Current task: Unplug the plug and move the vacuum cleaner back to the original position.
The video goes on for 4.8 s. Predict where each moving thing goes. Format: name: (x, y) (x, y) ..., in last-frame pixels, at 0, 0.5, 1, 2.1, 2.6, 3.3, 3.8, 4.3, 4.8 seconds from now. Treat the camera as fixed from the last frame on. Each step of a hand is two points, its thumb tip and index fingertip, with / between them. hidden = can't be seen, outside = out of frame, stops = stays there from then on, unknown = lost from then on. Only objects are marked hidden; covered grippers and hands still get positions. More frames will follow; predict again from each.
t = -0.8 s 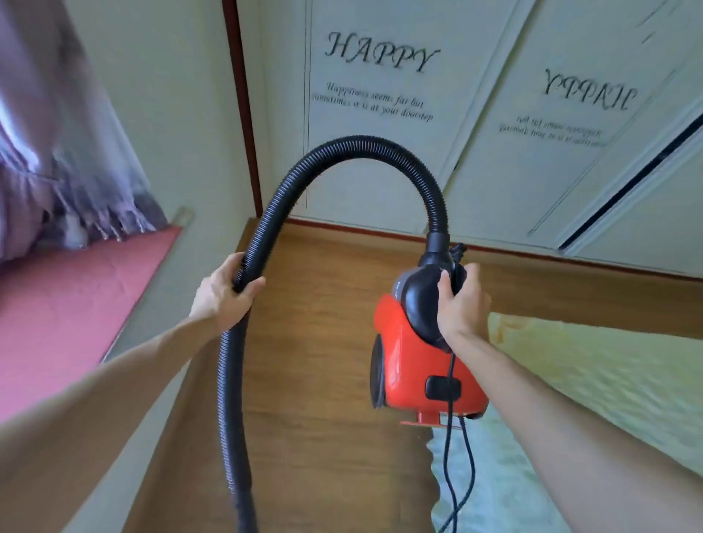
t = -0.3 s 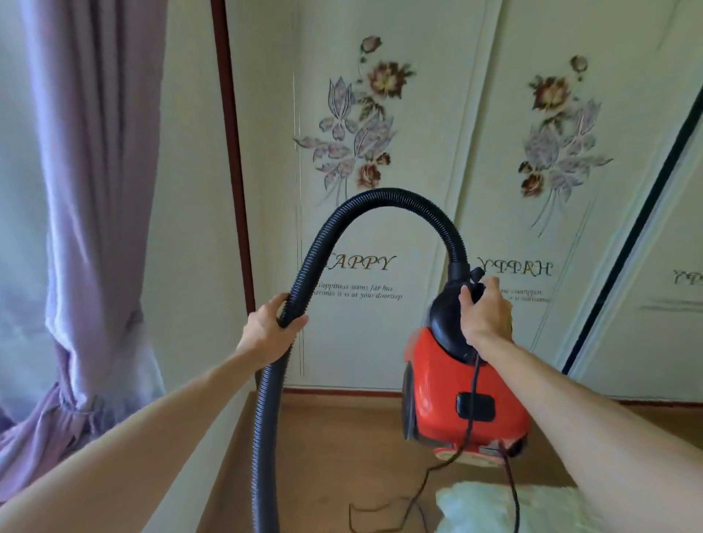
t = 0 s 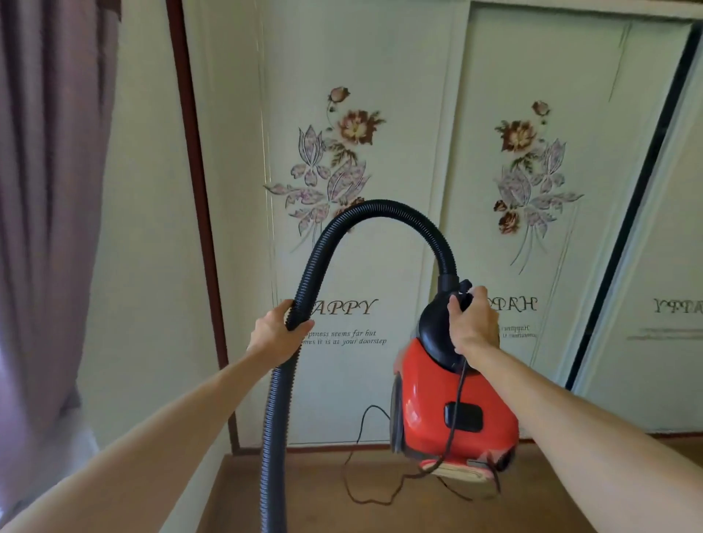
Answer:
red vacuum cleaner with black hose: (453, 390) (454, 334) (468, 305) (589, 294) (639, 297) outside outside outside outside
left hand: (312, 320)/(296, 299) (342, 272)/(330, 260) (392, 253)/(387, 246) (539, 249)/(537, 244) (600, 255)/(600, 251) (697, 270)/(697, 265) outside outside outside
right hand: (454, 295)/(465, 301) (457, 262)/(466, 269) (485, 248)/(492, 253) (621, 252)/(627, 259) (679, 263)/(684, 267) outside outside outside outside

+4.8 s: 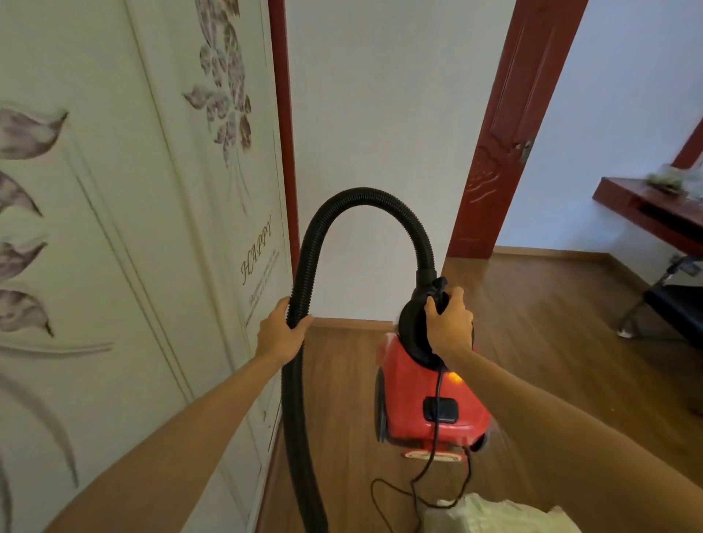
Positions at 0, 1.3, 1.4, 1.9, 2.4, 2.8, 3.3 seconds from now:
red vacuum cleaner with black hose: (431, 376) (372, 298) (370, 299) (366, 311) (364, 327) (358, 334) (354, 343)
left hand: (313, 311)/(294, 294) (321, 278)/(315, 272) (320, 282)/(314, 277) (324, 304)/(320, 301) (326, 323)/(319, 318) (320, 328)/(313, 324) (316, 332)/(309, 328)
right hand: (431, 296)/(442, 301) (375, 271)/(379, 273) (373, 274)/(376, 276) (367, 294)/(370, 296) (364, 312)/(367, 313) (359, 319)/(362, 320) (356, 330)/(360, 331)

